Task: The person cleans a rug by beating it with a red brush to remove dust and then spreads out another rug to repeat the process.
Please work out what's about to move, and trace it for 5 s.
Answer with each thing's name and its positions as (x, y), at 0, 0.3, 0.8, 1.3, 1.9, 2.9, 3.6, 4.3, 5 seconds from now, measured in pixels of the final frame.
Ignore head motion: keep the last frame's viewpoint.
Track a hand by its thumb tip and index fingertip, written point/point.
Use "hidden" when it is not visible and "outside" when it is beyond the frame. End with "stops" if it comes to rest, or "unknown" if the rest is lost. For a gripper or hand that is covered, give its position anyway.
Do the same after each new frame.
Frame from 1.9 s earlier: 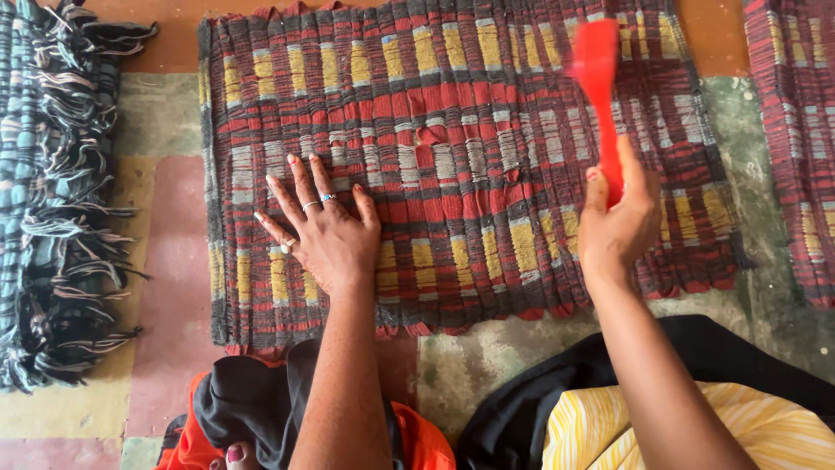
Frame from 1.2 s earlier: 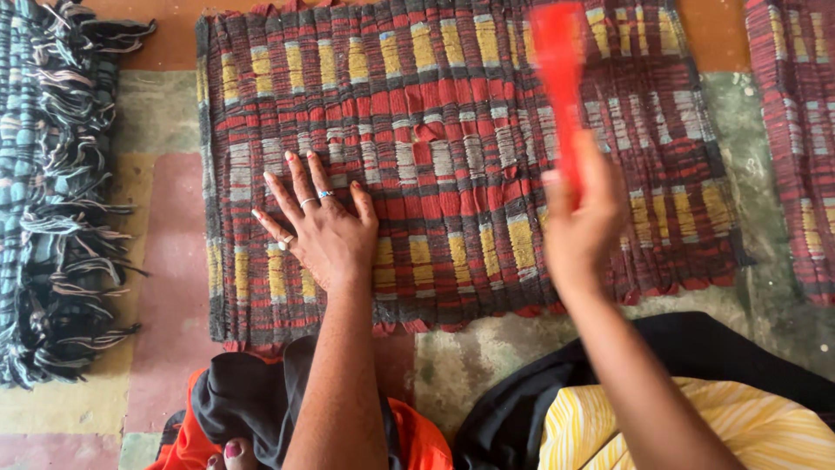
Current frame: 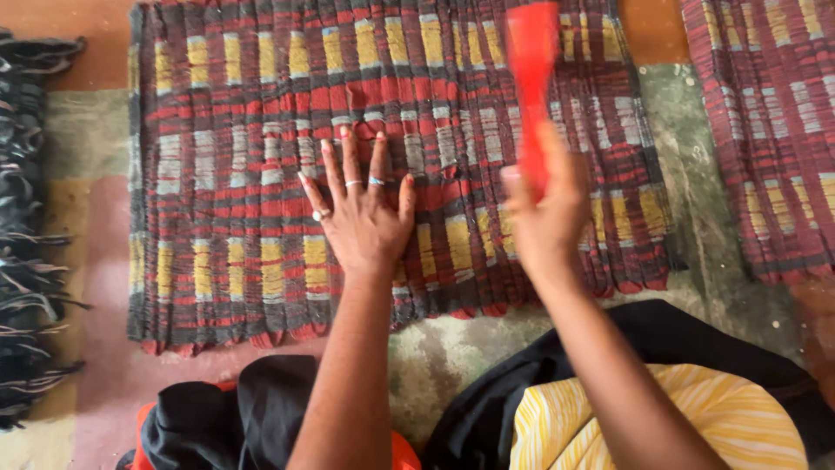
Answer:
red plastic brush: (532, 99) (497, 103) (414, 124) (562, 91) (582, 84) (545, 93) (589, 90) (609, 89) (570, 83)
right hand: (512, 174)/(540, 131) (515, 172)/(524, 126) (467, 191)/(470, 142) (549, 157)/(576, 116) (573, 157)/(589, 115) (558, 153)/(581, 112) (588, 152)/(617, 108) (578, 156)/(612, 110) (550, 152)/(575, 113)

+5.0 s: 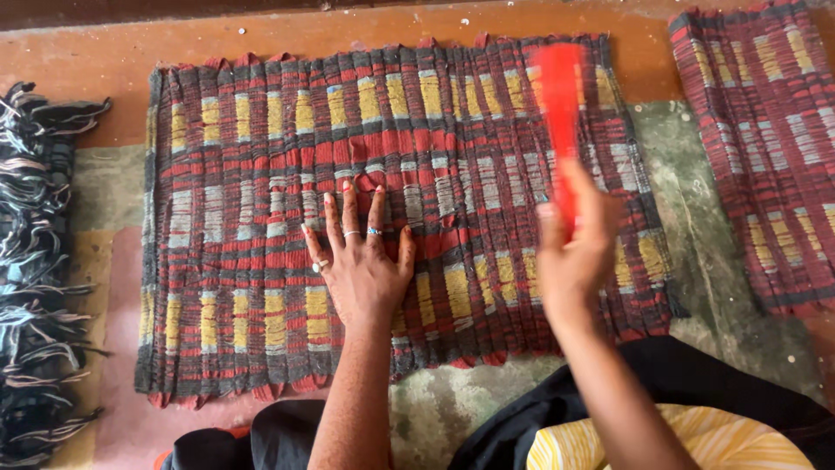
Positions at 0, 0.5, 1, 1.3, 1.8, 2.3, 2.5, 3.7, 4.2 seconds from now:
red plastic brush: (562, 136) (608, 143) (529, 148) (473, 146) (548, 133) (635, 135) (562, 128) (450, 147) (539, 130)
right hand: (546, 201)/(569, 164) (590, 201)/(622, 159) (545, 199)/(565, 157) (485, 215)/(504, 174) (541, 187)/(566, 151) (592, 197)/(622, 156) (546, 195)/(569, 157) (482, 211)/(508, 165) (533, 193)/(565, 156)

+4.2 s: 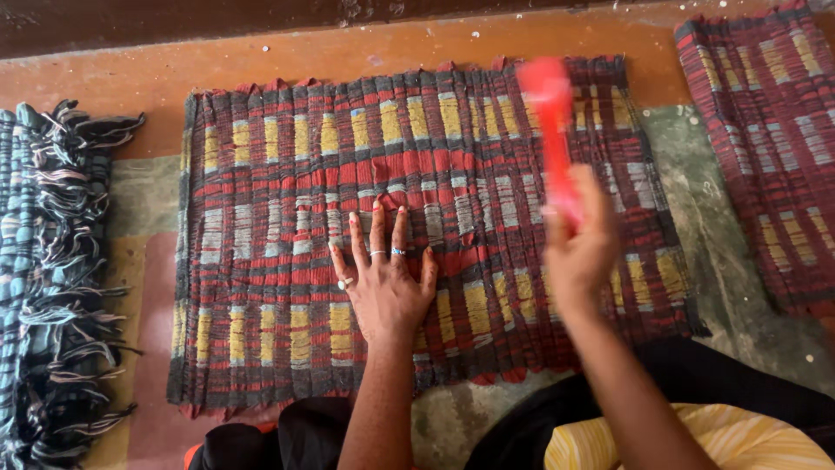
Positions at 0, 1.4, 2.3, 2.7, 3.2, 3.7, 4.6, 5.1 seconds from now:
red plastic brush: (555, 141) (389, 203) (610, 167) (436, 180) (368, 229) (433, 192) (475, 159) (384, 206)
right hand: (550, 203)/(581, 167) (432, 270)/(434, 229) (555, 213)/(595, 184) (450, 254)/(464, 212) (416, 289)/(422, 247) (439, 269)/(456, 236) (478, 233)/(497, 197) (421, 281)/(424, 237)

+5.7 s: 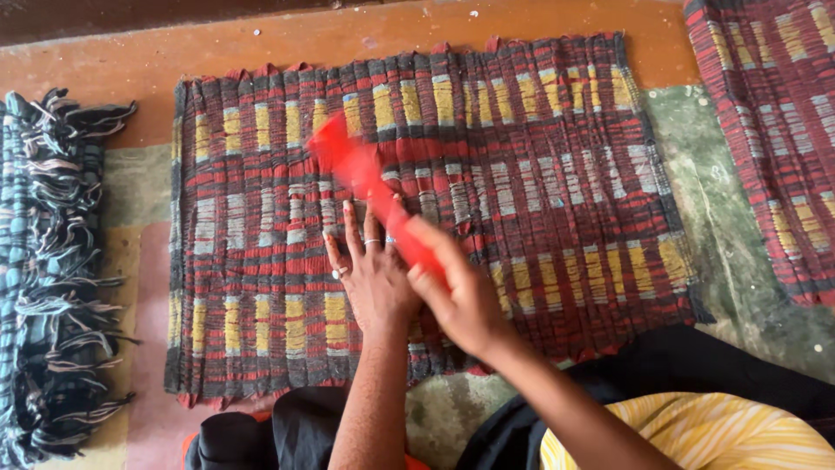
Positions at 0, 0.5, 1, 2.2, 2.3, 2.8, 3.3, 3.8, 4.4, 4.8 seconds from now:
red plastic brush: (376, 193) (361, 220) (446, 176) (404, 189) (402, 195) (445, 228) (404, 226) (356, 217) (401, 213) (273, 216)
left hand: (420, 261)/(396, 215) (423, 241)/(390, 195) (424, 243)/(392, 198) (433, 246)/(419, 234) (423, 242)/(418, 232) (434, 270)/(422, 269) (365, 260)/(363, 277) (334, 239)/(326, 260) (391, 241)/(385, 249) (277, 240)/(275, 272)
right hand: (416, 269)/(419, 223) (397, 297)/(396, 245) (445, 255)/(464, 206) (432, 271)/(428, 237) (427, 275)/(429, 236) (495, 234)/(508, 202) (497, 232)/(515, 192) (502, 230)/(524, 195) (503, 228)/(519, 195) (509, 225)/(525, 188)

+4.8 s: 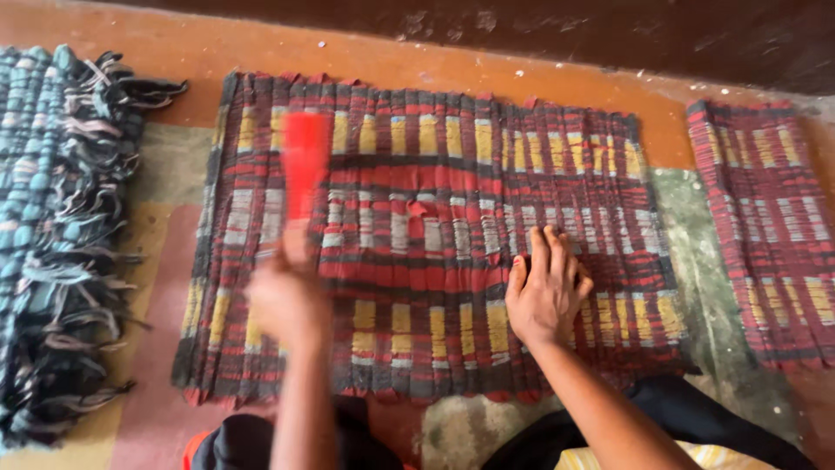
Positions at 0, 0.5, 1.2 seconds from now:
red plastic brush: (299, 209) (314, 210) (419, 233)
left hand: (299, 233)/(286, 263) (310, 232)/(304, 255) (397, 241)/(379, 253)

